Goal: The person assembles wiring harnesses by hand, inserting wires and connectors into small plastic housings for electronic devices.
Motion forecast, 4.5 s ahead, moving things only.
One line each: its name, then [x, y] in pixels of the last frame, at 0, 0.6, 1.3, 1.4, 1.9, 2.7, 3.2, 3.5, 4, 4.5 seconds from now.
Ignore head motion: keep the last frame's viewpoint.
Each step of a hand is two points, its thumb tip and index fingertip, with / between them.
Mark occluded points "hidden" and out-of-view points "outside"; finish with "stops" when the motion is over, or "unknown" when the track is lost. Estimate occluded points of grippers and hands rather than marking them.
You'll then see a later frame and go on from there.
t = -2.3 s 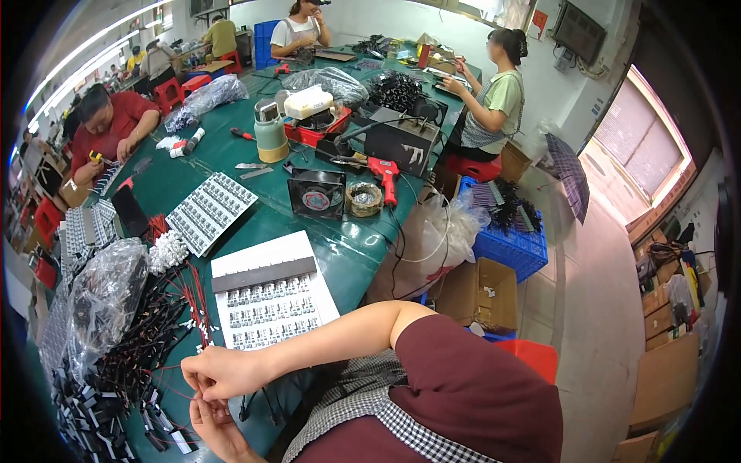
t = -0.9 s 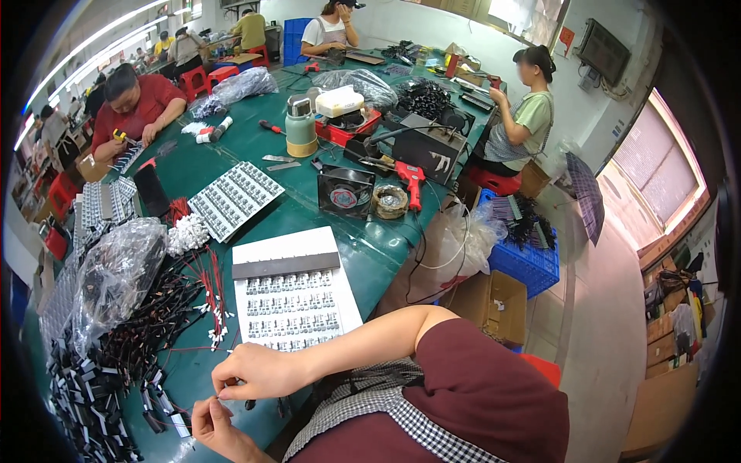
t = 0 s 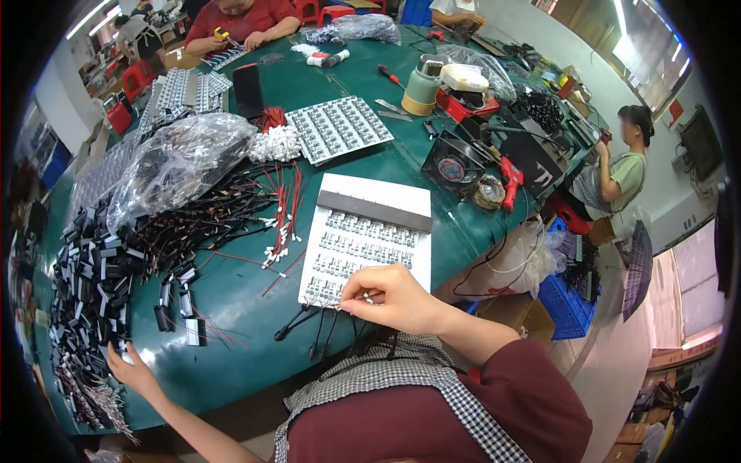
black plastic housing: hidden hidden [157, 332] [160, 340] [151, 341] [269, 301] [301, 310] [304, 311] [308, 308] [315, 315]
red wire with white connector: [366, 297] [388, 287] hidden hidden hidden hidden [322, 311] [324, 311] [332, 307] [296, 278]
left hand: [121, 343]/[107, 341] [124, 328]/[105, 325] [168, 327]/[141, 322] [170, 336]/[147, 329] [150, 329]/[141, 322] [291, 316]/[263, 271] [318, 322]/[303, 285] [319, 325]/[306, 287] [314, 320]/[307, 298] [324, 321]/[318, 306]
right hand: [348, 307]/[348, 302] [369, 295]/[367, 292] [403, 273]/[404, 269] [400, 270]/[403, 269] [395, 267]/[398, 266] [368, 273]/[370, 268] [336, 312]/[333, 306] [338, 312]/[336, 308] [337, 304]/[338, 298] [315, 326]/[313, 274]

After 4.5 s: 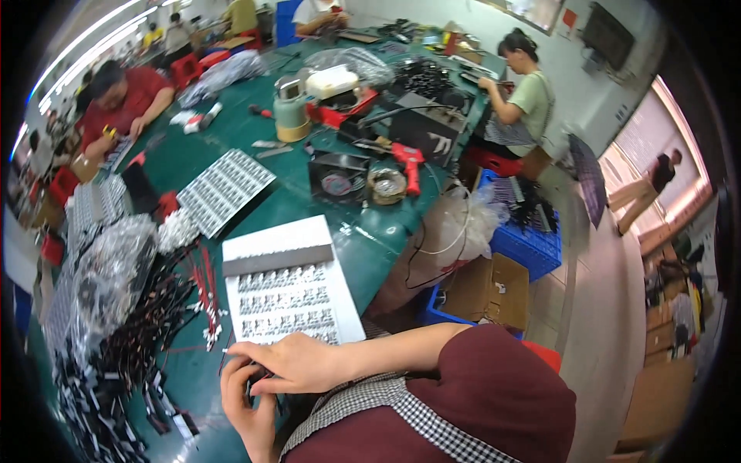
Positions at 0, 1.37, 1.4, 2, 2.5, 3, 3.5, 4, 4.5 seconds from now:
black plastic housing: [256, 380] hidden hidden [175, 418] hidden hidden hidden hidden [167, 433]
red wire with white connector: hidden hidden hidden hidden hidden [191, 348] [222, 362] hidden hidden
left hand: [268, 381]/[256, 371] [156, 437]/[154, 434] [163, 429]/[159, 427] [187, 406]/[177, 393] [180, 404]/[172, 394] [210, 353]/[216, 353] [190, 377]/[193, 377] [237, 360]/[233, 358] [212, 399]/[214, 398]
right hand: [258, 390]/[239, 344] [228, 308]/[225, 298] [222, 291]/[220, 283] [214, 305]/[213, 296] [194, 262]/[196, 260] [219, 353]/[211, 342] [257, 347]/[244, 339] [234, 362]/[229, 353] [259, 348]/[258, 346]

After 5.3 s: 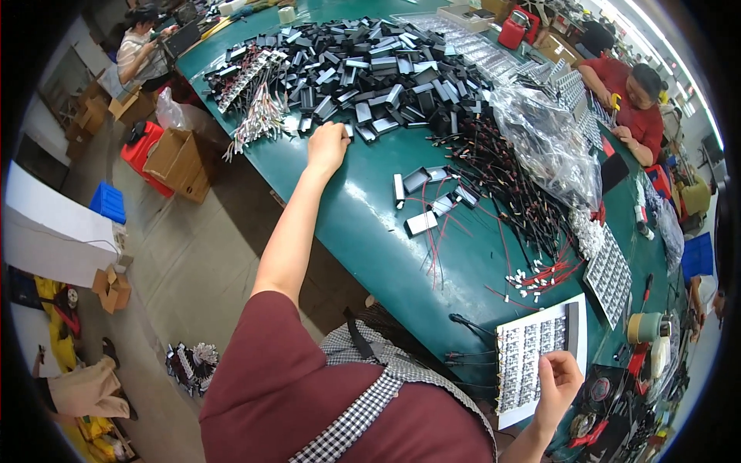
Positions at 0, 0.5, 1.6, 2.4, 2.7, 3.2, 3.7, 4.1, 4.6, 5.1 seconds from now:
black plastic housing: [346, 131] [456, 272] [514, 356] [513, 351] [520, 365] [496, 350] [528, 359] [520, 362] [488, 284] [450, 211]
red wire with white connector: hidden hidden [522, 371] [523, 372] [530, 384] [525, 366] [519, 348] [509, 336] [463, 226] [471, 242]
left hand: [348, 141]/[342, 137] [460, 253]/[467, 252] [512, 344]/[527, 335] [516, 367]/[529, 341] [518, 378]/[530, 361] [518, 347]/[522, 340] [524, 371]/[538, 356] [518, 345]/[518, 339] [474, 259]/[475, 257] [366, 139]/[344, 119]
right hand: [542, 359]/[545, 360] [542, 345]/[546, 336] [522, 379]/[529, 376] [513, 379]/[535, 361] [500, 386]/[556, 352] [501, 365]/[533, 339] [515, 363]/[546, 342] [503, 362]/[523, 347] [549, 271]/[552, 263] [567, 266]/[571, 256]

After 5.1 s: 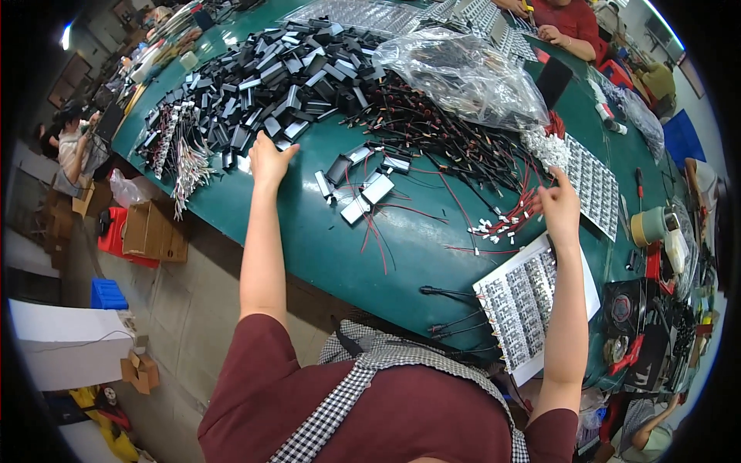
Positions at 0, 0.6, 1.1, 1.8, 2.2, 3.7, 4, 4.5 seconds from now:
black plastic housing: hidden [289, 154] [442, 268] [441, 279] [441, 275] [394, 253] [386, 242] [374, 225]
red wire with white connector: hidden [511, 236] [496, 290] [497, 305] [497, 306] [398, 224] [395, 243] [405, 261]
red wire with white connector: hidden hidden [466, 205] [466, 205] [466, 205] [466, 205] [450, 192] [457, 186]
left hand: [292, 147]/[264, 137] [290, 154]/[290, 156] [460, 302]/[459, 252] [454, 297]/[465, 268] [458, 299]/[467, 263] [366, 214]/[372, 209] [396, 248]/[400, 239] [296, 160]/[281, 149]
right hand: [539, 195]/[540, 183] [508, 232]/[498, 242] [507, 302]/[506, 295] [500, 309]/[502, 300] [502, 311]/[504, 303] [441, 273]/[449, 234] [459, 209]/[462, 190] [475, 196]/[471, 196]

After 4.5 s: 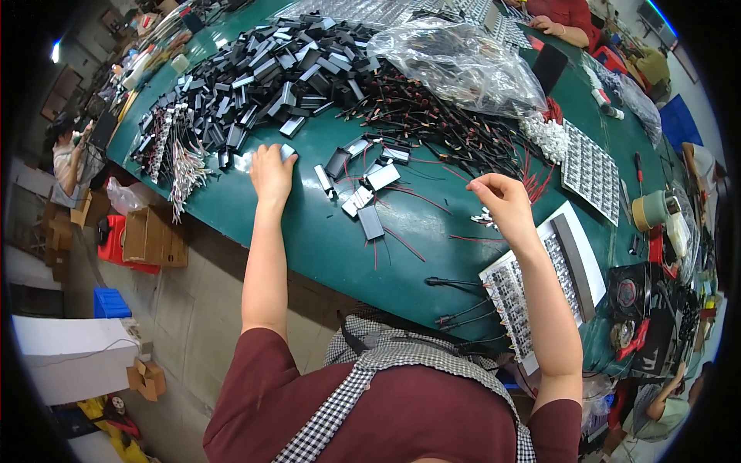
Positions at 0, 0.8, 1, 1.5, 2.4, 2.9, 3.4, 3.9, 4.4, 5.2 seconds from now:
black plastic housing: [286, 153] [445, 246] [442, 252] [440, 255] [457, 267] [483, 269] [451, 254] [357, 199] stops
black plastic housing: hidden hidden hidden hidden hidden hidden hidden hidden [218, 143] [391, 231]
red wire with white connector: [457, 175] [504, 260] [499, 269] [492, 270] [482, 270] [477, 270] [434, 243] hidden hidden hidden
red wire with white connector: hidden hidden hidden hidden hidden hidden hidden hidden [490, 219] [475, 252]
left hand: [293, 158]/[277, 148] [440, 253]/[445, 224] [442, 264]/[456, 233] [438, 268]/[458, 242] [439, 269]/[463, 250] [464, 286]/[470, 246] [382, 194]/[382, 198] [401, 224]/[408, 206] [241, 146]/[225, 145] [378, 244]/[381, 208]
right hand: [476, 185]/[472, 185] [492, 266]/[491, 257] [492, 270]/[491, 259] [487, 272]/[486, 260] [446, 295]/[482, 233] [475, 281]/[451, 264] [459, 259]/[442, 267] [473, 237]/[474, 235] [497, 222]/[500, 221] [484, 260]/[485, 255]

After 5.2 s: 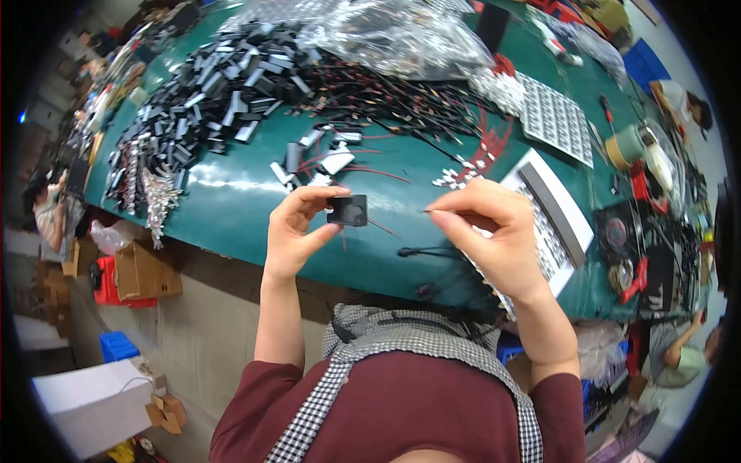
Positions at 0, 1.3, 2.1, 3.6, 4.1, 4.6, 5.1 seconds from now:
black plastic housing: [348, 211] [407, 242] [422, 244] [342, 127] stops
black plastic housing: hidden hidden hidden [218, 150] [229, 164] [234, 171] [251, 186]
red wire with white connector: [430, 211] [434, 250] [416, 255] hidden hidden hidden hidden
bunch of red wires with white connectors: [480, 154] [480, 154] [480, 154] [460, 175] [490, 155] [423, 140] [423, 140]
left hand: [337, 226]/[333, 190] [384, 259]/[383, 223] [410, 258]/[411, 251] [224, 155]/[218, 146] [234, 162]/[225, 168] [240, 168]/[232, 173] [245, 179]/[251, 179]
right hand: [441, 217]/[441, 212] [398, 290]/[417, 200] [413, 259]/[429, 232] [463, 146]/[479, 134] [498, 127]/[511, 114] [471, 114]/[479, 105] [489, 151]/[496, 153]

